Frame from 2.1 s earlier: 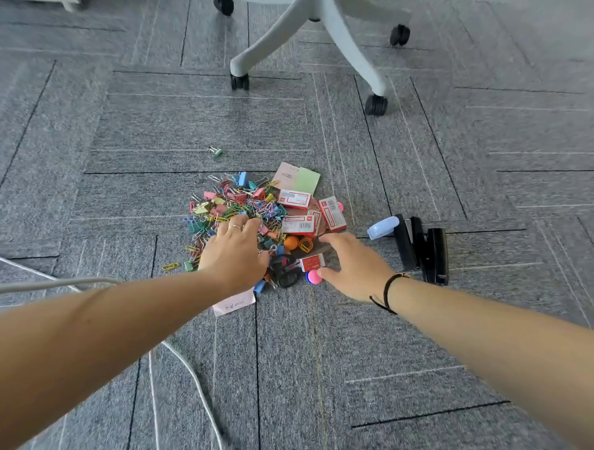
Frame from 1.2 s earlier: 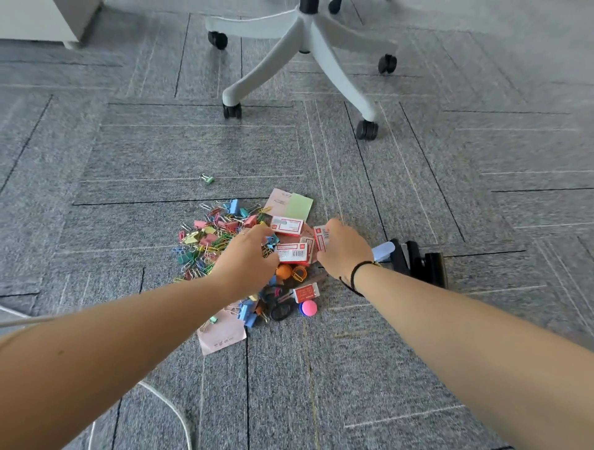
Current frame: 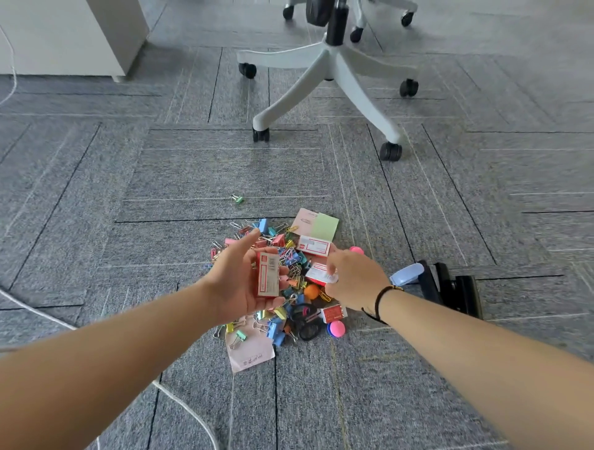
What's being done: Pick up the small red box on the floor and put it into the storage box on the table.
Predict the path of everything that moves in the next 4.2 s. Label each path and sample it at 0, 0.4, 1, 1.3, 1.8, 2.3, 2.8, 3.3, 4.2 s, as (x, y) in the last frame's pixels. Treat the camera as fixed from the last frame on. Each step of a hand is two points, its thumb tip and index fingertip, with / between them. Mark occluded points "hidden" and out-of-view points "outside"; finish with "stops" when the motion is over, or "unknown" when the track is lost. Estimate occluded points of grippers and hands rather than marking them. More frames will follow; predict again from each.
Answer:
red and white staple box: (320, 273) (293, 261) (266, 274) (267, 277) hidden hidden hidden hidden hidden
red and white staple box: (314, 245) (314, 245) (314, 245) (310, 246) (276, 262) (253, 275) (256, 286) hidden hidden
red and white staple box: hidden hidden (335, 266) (335, 266) (335, 266) (336, 268) (316, 258) (259, 289) (252, 294)
left hand: (262, 235)/(282, 257) (273, 236)/(295, 250) (251, 237)/(276, 254) (245, 226)/(283, 253) (260, 226)/(296, 258) (243, 224)/(281, 260) (232, 235)/(286, 278) (245, 231)/(287, 289) (242, 243)/(282, 290)
right hand: (331, 281)/(329, 272) (300, 267)/(309, 270) (334, 255)/(335, 246) (320, 257)/(322, 250) (268, 285)/(286, 275) (323, 278)/(335, 259) (312, 274)/(317, 255) (258, 314)/(253, 273) (327, 317)/(326, 308)

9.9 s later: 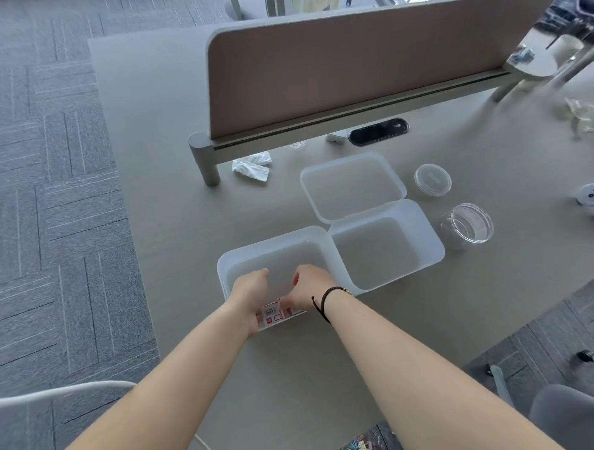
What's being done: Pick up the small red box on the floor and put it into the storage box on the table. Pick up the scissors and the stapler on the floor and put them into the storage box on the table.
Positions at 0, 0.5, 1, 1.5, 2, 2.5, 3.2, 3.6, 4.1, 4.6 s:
red and white staple box: (274, 313) (285, 307) (336, 286) (350, 302) hidden hidden hidden hidden hidden hidden
small red box: (287, 307) (298, 300) (344, 278) (347, 278) (347, 278) hidden hidden hidden hidden hidden
left hand: (267, 272)/(273, 280) (268, 261)/(280, 282) (316, 246)/(323, 265) (407, 335)/(399, 309) outside outside outside outside outside outside
right hand: (281, 304)/(294, 289) (341, 250)/(328, 265) (405, 327)/(386, 332) (434, 434)/(423, 427) outside outside outside outside outside outside

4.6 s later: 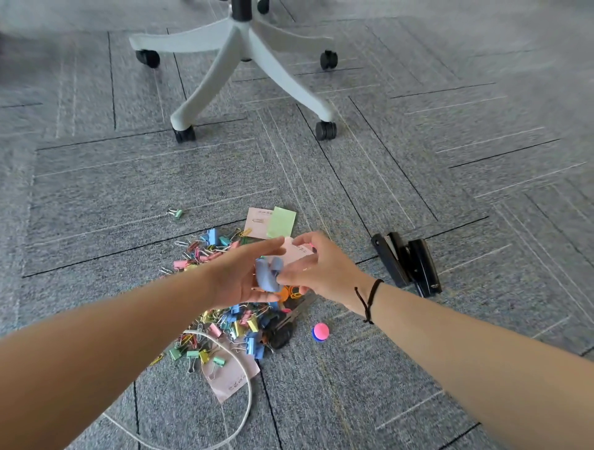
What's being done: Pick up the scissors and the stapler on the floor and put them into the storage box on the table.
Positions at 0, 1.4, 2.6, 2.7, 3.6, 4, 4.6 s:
small light blue stapler: (268, 274) (245, 276) (286, 279) (286, 278) (276, 272) (272, 275) (266, 274)
black-handled scissors: (278, 328) (281, 261) (291, 248) (292, 247) (277, 238) (276, 241) (273, 240)
black stapler: (394, 259) (394, 259) (394, 259) (394, 259) (394, 259) (325, 257) (325, 263)
black stapler: (423, 266) (423, 266) (421, 259) (420, 258) (361, 245) (370, 253) (370, 253)
left hand: (286, 246)/(289, 260) (251, 238)/(258, 261) (299, 257)/(308, 265) (299, 255)/(308, 263) (280, 237)/(293, 254) (277, 240)/(291, 256) (273, 234)/(286, 256)
right hand: (279, 280)/(291, 250) (305, 271)/(311, 259) (409, 264)/(418, 273) (407, 265)/(413, 273) (351, 246)/(363, 232) (320, 274)/(344, 272) (321, 288)/(347, 271)

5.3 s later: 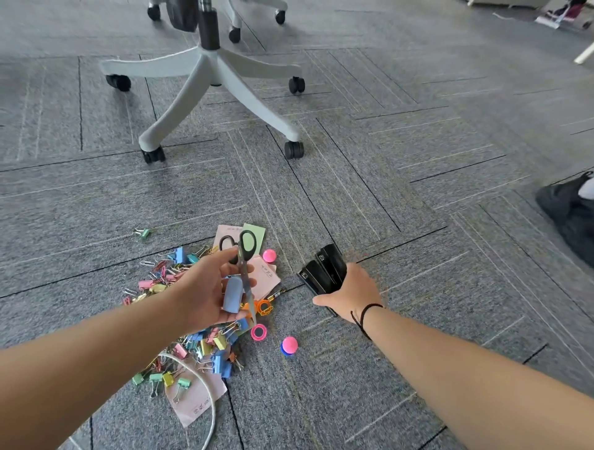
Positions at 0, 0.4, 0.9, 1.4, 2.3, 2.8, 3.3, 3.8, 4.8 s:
small light blue stapler: (233, 294) (232, 292) (207, 256) hidden hidden hidden hidden hidden hidden
black-handled scissors: (242, 260) (240, 257) (218, 191) hidden hidden hidden hidden hidden hidden
black stapler: (316, 278) (308, 274) (287, 217) hidden hidden hidden hidden hidden hidden
black stapler: (333, 264) (323, 264) (328, 166) hidden hidden hidden hidden hidden hidden
left hand: (241, 254)/(255, 275) (238, 250)/(254, 273) (209, 195)/(246, 206) unknown
right hand: (311, 299)/(340, 274) (311, 292)/(324, 278) (280, 200)/(295, 206) unknown

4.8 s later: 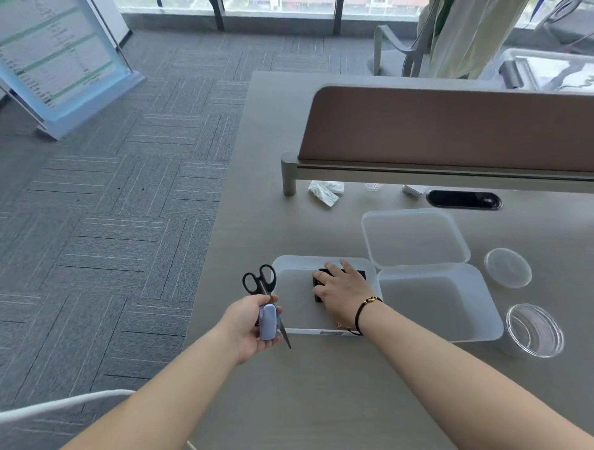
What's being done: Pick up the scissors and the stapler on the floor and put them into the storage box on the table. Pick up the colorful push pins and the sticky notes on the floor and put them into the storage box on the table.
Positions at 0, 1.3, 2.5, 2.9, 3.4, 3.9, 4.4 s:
small light blue stapler: (267, 322) (253, 320) (306, 299) (285, 318) (286, 319) (286, 319) hidden
black-handled scissors: (265, 292) (294, 286) (294, 284) (294, 284) (294, 284) (294, 284) hidden
black stapler: (320, 293) (346, 295) stops
left hand: (273, 301)/(278, 301) (264, 294)/(268, 296) (269, 262)/(287, 279) (243, 276)/(259, 288) (262, 296)/(271, 305) (285, 433)/(285, 447) outside
right hand: (326, 295)/(318, 289) (316, 302)/(305, 306) (317, 290)/(311, 294) (298, 309)/(289, 308) (307, 302)/(305, 299) outside outside

